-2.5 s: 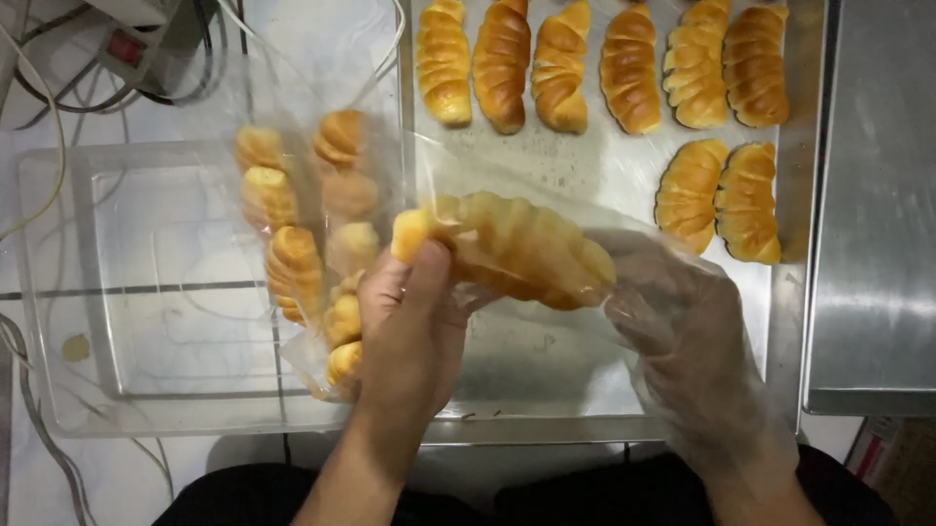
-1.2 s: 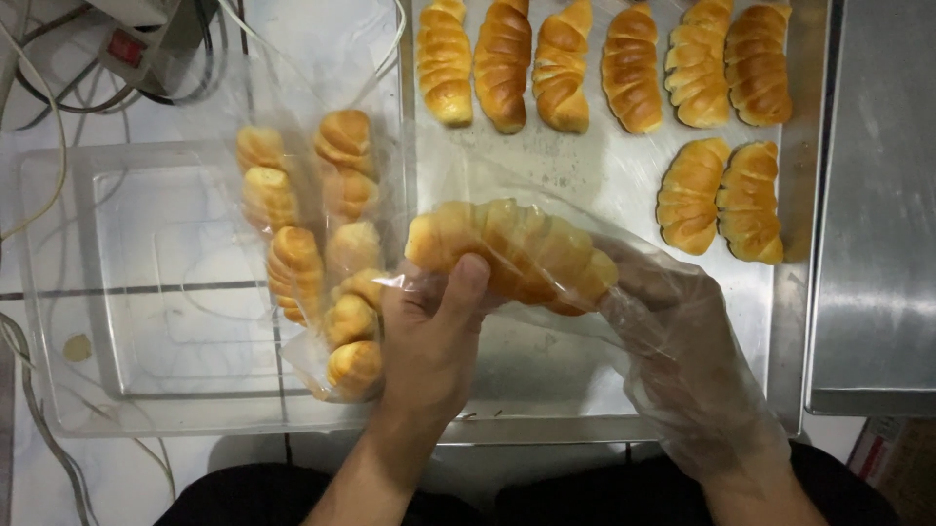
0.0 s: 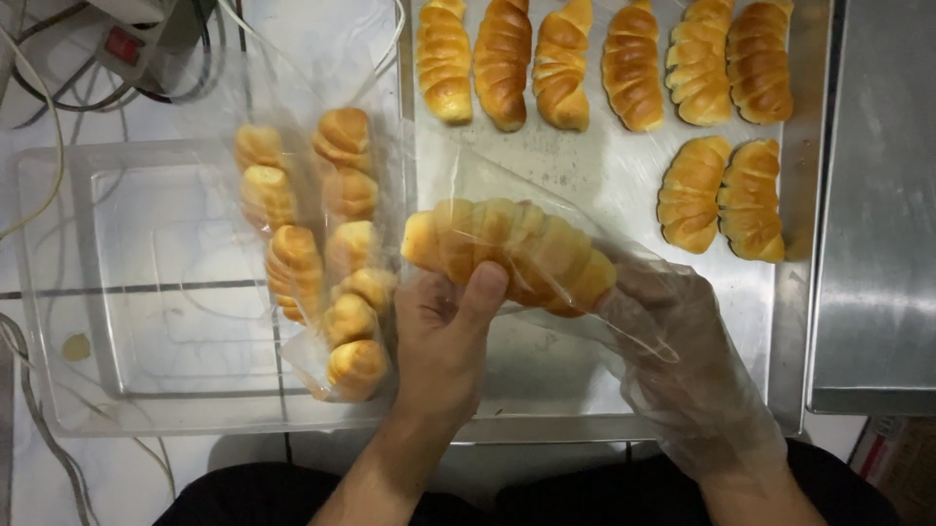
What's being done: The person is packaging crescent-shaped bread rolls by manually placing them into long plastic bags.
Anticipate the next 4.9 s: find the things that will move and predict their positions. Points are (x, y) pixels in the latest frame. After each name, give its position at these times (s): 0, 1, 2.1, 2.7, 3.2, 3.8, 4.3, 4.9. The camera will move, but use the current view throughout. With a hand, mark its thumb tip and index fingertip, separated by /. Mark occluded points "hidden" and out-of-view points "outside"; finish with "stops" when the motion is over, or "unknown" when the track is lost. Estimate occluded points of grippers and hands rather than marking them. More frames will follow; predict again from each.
crescent bread roll: (510, 256) (510, 256) (505, 249) (508, 248) (506, 249) (510, 250) (513, 244) (484, 220)
clear plastic bag: (535, 248) (531, 249) (527, 244) (531, 245) (529, 246) (532, 246) (535, 243) (525, 218)
left hand: (494, 267)/(518, 244) (513, 276)/(526, 246) (461, 254)/(466, 281) (476, 254)/(492, 220) (473, 262)/(486, 222) (477, 257)/(492, 225) (478, 249)/(491, 227) (432, 235)/(470, 214)
right hand: (563, 293)/(542, 246) (573, 298)/(538, 250) (602, 313)/(550, 244) (594, 317)/(559, 245) (604, 308)/(569, 250) (585, 284)/(525, 259) (611, 286)/(534, 237) (628, 245)/(601, 232)

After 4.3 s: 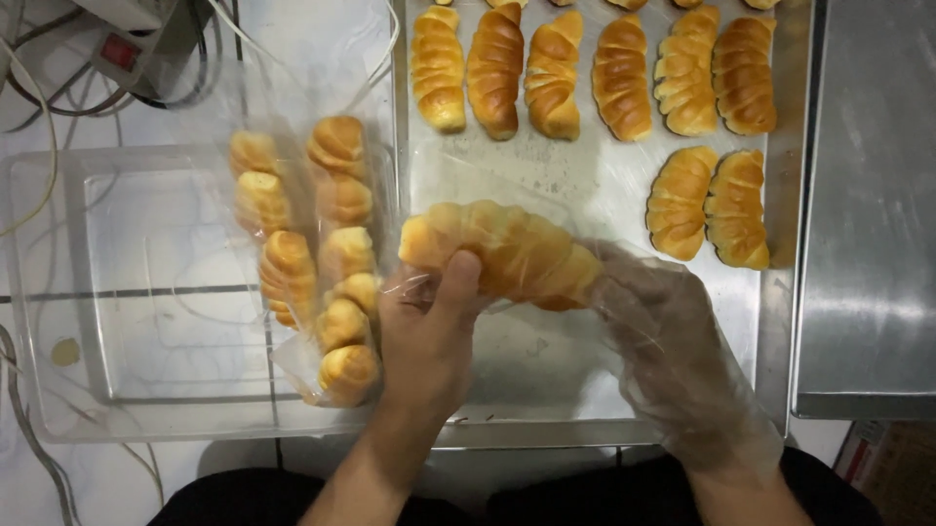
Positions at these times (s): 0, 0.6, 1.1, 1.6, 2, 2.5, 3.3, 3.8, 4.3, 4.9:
crescent bread roll: (502, 253) (474, 229) (463, 219) (471, 216) (464, 214) (465, 211) (465, 210) (471, 207) (540, 240) (560, 279)
clear plastic bag: (524, 251) (514, 227) (512, 216) (514, 214) (508, 211) (507, 209) (509, 207) (515, 206) (566, 240) (593, 271)
left hand: (468, 257)/(482, 235) (423, 244)/(460, 223) (413, 239)/(460, 235) (341, 234)/(440, 241) (330, 229)/(428, 257) (326, 231)/(418, 186) (318, 224)/(421, 173) (318, 226)/(424, 174) (419, 253)/(508, 217) (466, 247)/(515, 228)
right hand: (593, 294)/(523, 246) (615, 254)/(588, 241) (603, 271)/(576, 285) (625, 263)/(592, 279) (619, 274)/(603, 289) (632, 282)/(602, 282) (606, 285)/(607, 276) (614, 285)/(616, 280) (718, 233)/(694, 224) (744, 232)/(724, 245)

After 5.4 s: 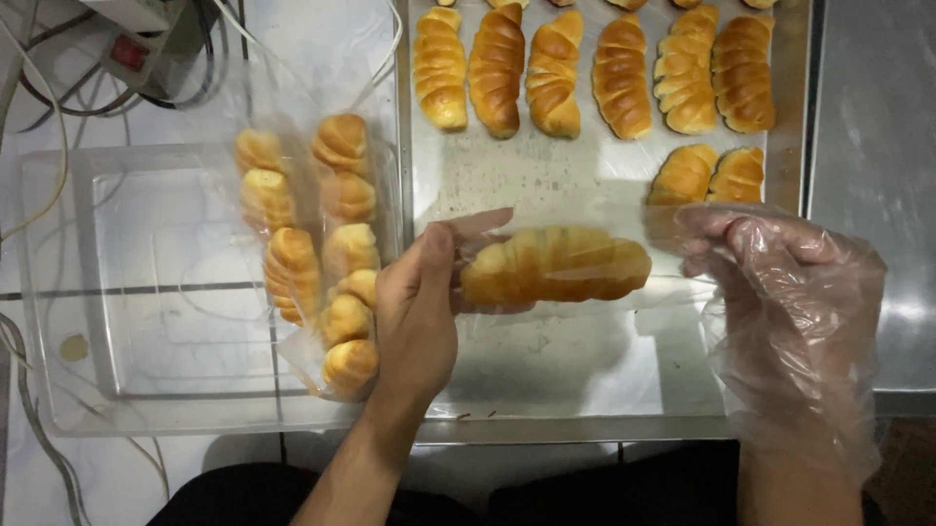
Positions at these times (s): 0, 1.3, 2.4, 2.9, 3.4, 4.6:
crescent bread roll: (554, 267) (611, 326) (592, 343) (555, 277) (548, 268) (549, 277)
clear plastic bag: (588, 262) (642, 297) (625, 304) (563, 247) (552, 236) (553, 245)
left hand: (436, 228)/(504, 220) (563, 366)/(569, 288) (594, 364)/(585, 330) (581, 328)/(553, 263) (580, 341)/(545, 254) (596, 372)/(537, 217)
right hand: (737, 218)/(718, 226) (785, 261)/(735, 260) (721, 255)/(714, 261) (644, 279)/(650, 264) (604, 307)/(602, 297) (588, 302)/(591, 297)

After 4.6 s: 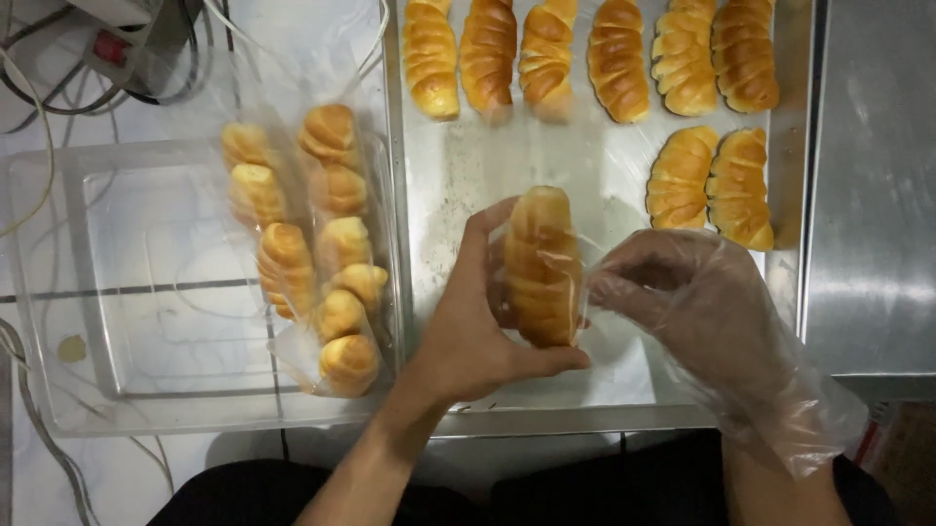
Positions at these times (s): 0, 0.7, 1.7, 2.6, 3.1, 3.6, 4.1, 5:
crescent bread roll: (543, 267) (543, 274) (575, 252) (596, 281) (596, 287) (609, 276) (613, 270) (619, 283)
clear plastic bag: (547, 234) (550, 239) (609, 211) (640, 240) (638, 247) (651, 238) (652, 236) (654, 246)
left hand: (591, 363)/(530, 205) (579, 347)/(512, 166) (593, 345)/(554, 260) (584, 356)/(574, 260) (577, 357)/(574, 265) (586, 359)/(568, 257) (583, 350)/(558, 256) (564, 293)/(573, 301)
right hand: (585, 291)/(588, 287) (578, 285)/(584, 291) (632, 250)/(628, 246) (676, 220)/(647, 218) (662, 215)/(646, 227) (686, 191)/(669, 206) (704, 195)/(699, 212) (701, 190)/(684, 204)

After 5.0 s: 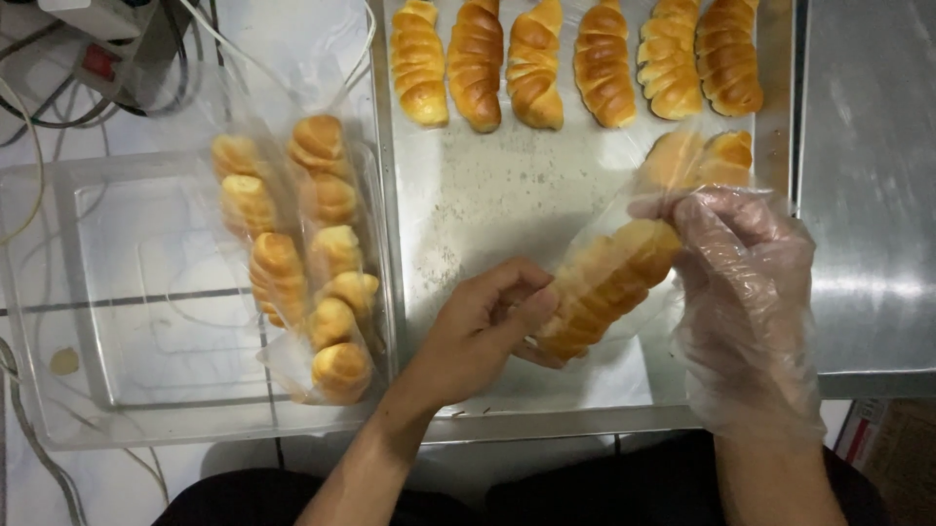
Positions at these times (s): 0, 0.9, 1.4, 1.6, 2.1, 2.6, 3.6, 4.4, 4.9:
crescent bread roll: (605, 288) (601, 276) (598, 274) (605, 274) (582, 321) (577, 320) (574, 309) (589, 344) (539, 396)
clear plastic bag: (639, 251) (636, 243) (633, 242) (638, 242) (602, 289) (592, 288) (597, 280) (614, 320) (556, 360)
left hand: (552, 298)/(562, 306) (577, 373)/(566, 279) (566, 368)/(555, 265) (582, 378)/(568, 275) (588, 347)/(583, 291) (573, 319)/(563, 318) (590, 378)/(570, 310) (602, 419)/(571, 347) (569, 460)/(545, 387)
right hand: (683, 195)/(667, 209) (710, 185)/(703, 193) (708, 189)/(692, 215) (715, 183)/(703, 195) (661, 222)/(635, 245) (683, 203)/(640, 231) (694, 196)/(657, 214) (663, 239)/(678, 244) (720, 270)/(659, 249)

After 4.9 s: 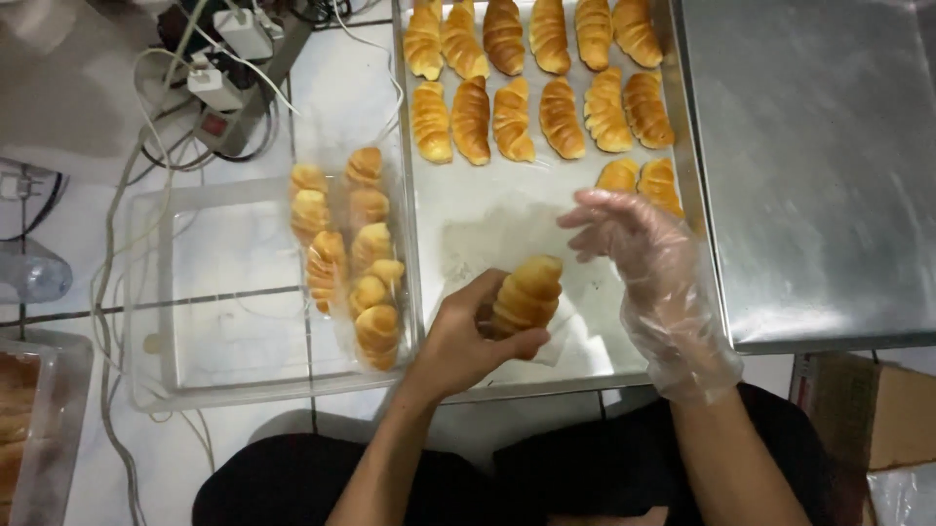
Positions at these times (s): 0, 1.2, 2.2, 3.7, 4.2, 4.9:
crescent bread roll: (526, 302) (430, 304) (306, 303) (332, 310) (330, 312) (337, 320)
clear plastic bag: (535, 278) (440, 265) (319, 274) (331, 281) (334, 281) (343, 289)
left hand: (547, 338)/(531, 300) (435, 324)/(424, 275) (309, 314)/(293, 289) (327, 322)/(320, 303) (325, 323)/(318, 304) (336, 318)/(329, 313)
right hand: (608, 205)/(579, 200) (511, 289)/(501, 268) (394, 295)/(384, 282) (314, 242)/(321, 228) (357, 211)/(363, 198) (362, 215)/(376, 214)

